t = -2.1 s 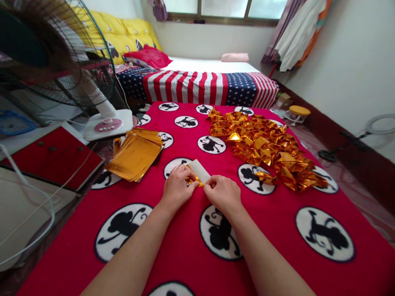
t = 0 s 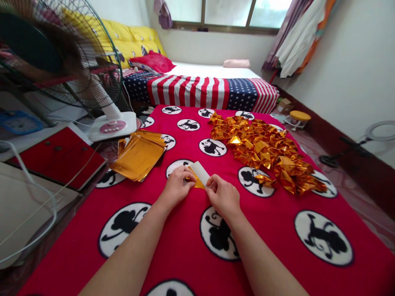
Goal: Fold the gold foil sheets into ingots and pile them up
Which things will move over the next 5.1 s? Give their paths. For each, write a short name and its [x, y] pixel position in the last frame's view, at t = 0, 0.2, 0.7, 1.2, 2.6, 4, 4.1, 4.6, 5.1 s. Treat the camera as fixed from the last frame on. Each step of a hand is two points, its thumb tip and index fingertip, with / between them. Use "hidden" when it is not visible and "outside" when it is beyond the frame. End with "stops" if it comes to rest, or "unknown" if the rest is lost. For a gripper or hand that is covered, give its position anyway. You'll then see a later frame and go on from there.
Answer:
gold foil sheet with white backing: [199, 175] [199, 175] [200, 175] [200, 174] [206, 171] stops
left hand: [193, 182]/[196, 183] [193, 182]/[196, 183] [196, 184]/[200, 186] [201, 185]/[202, 186] [198, 183]/[202, 184] [200, 182]/[202, 184] [200, 182]/[202, 184] [200, 182]/[204, 182] [201, 182]/[206, 181]
right hand: [209, 189]/[209, 186] [211, 185]/[210, 182] [213, 181]/[213, 175] [213, 180]/[214, 173] [209, 184]/[204, 185] [205, 178]/[207, 181] [206, 178]/[207, 181] [206, 178]/[207, 180] [213, 177]/[211, 177]

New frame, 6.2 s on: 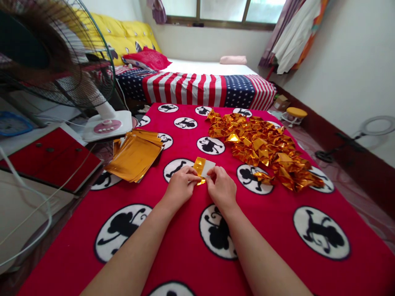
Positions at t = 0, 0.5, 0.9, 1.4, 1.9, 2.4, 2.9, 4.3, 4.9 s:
gold foil sheet with white backing: [204, 169] [203, 169] [202, 168] [202, 169] [204, 169] [208, 171] [210, 168] [200, 178] [199, 177]
left hand: [196, 180]/[204, 181] [197, 181]/[202, 182] [198, 182]/[200, 181] [197, 182]/[201, 182] [199, 181]/[200, 182] [194, 166]/[198, 167] [195, 163]/[201, 166] [199, 182]/[202, 177] [197, 189]/[204, 178]
right hand: [209, 178]/[209, 176] [207, 175]/[210, 175] [201, 176]/[208, 176] [208, 169]/[210, 168] [213, 167]/[213, 165] [214, 179]/[221, 167] [221, 163]/[222, 160] [208, 189]/[201, 187] [203, 185]/[201, 185]

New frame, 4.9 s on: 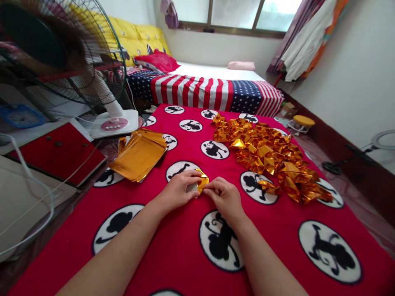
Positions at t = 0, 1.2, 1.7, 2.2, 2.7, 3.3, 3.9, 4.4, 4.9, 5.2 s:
left hand: [199, 193]/[207, 182] [198, 194]/[200, 195] [196, 194]/[199, 198] [199, 192]/[197, 198] [199, 193]/[197, 198] [198, 192]/[196, 198] [198, 193]/[197, 197] [200, 188]/[204, 187] [204, 187]/[204, 185] [204, 187]/[204, 185]
right hand: [205, 189]/[203, 190] [206, 190]/[204, 193] [206, 189]/[206, 191] [206, 189]/[206, 191] [206, 190]/[206, 188] [207, 189]/[208, 188] [207, 189]/[207, 188] [208, 183]/[208, 182] [213, 181]/[211, 180] [211, 184]/[210, 180]

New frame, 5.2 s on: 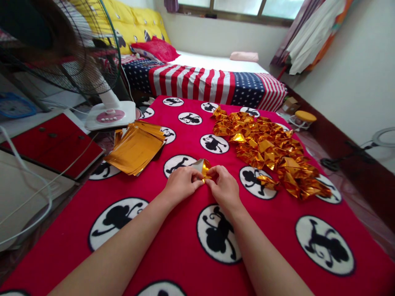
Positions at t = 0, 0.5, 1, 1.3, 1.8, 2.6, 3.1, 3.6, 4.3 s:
left hand: [202, 182]/[203, 180] [200, 181]/[204, 180] [184, 167]/[193, 164] [185, 172]/[194, 175] [199, 185]/[201, 188] [201, 188]/[204, 189] [198, 184]/[197, 188] stops
right hand: [209, 179]/[209, 175] [215, 177]/[209, 175] [205, 183]/[202, 183] stops

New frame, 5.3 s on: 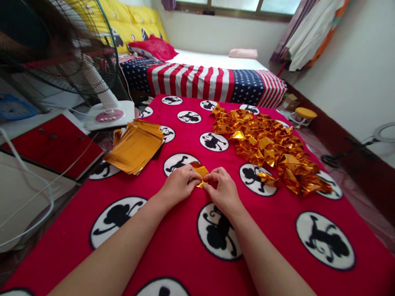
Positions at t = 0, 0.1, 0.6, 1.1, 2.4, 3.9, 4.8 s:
left hand: [199, 181]/[203, 183] [198, 182]/[203, 183] [194, 176]/[201, 176] [187, 174]/[193, 169] [191, 181]/[201, 182] [196, 171]/[194, 173] [197, 172]/[197, 168]
right hand: [204, 184]/[203, 180] [205, 184]/[203, 180] [212, 180]/[205, 179] [217, 176]/[208, 177] [215, 183]/[209, 181] [213, 173]/[213, 175] [208, 174]/[209, 174]

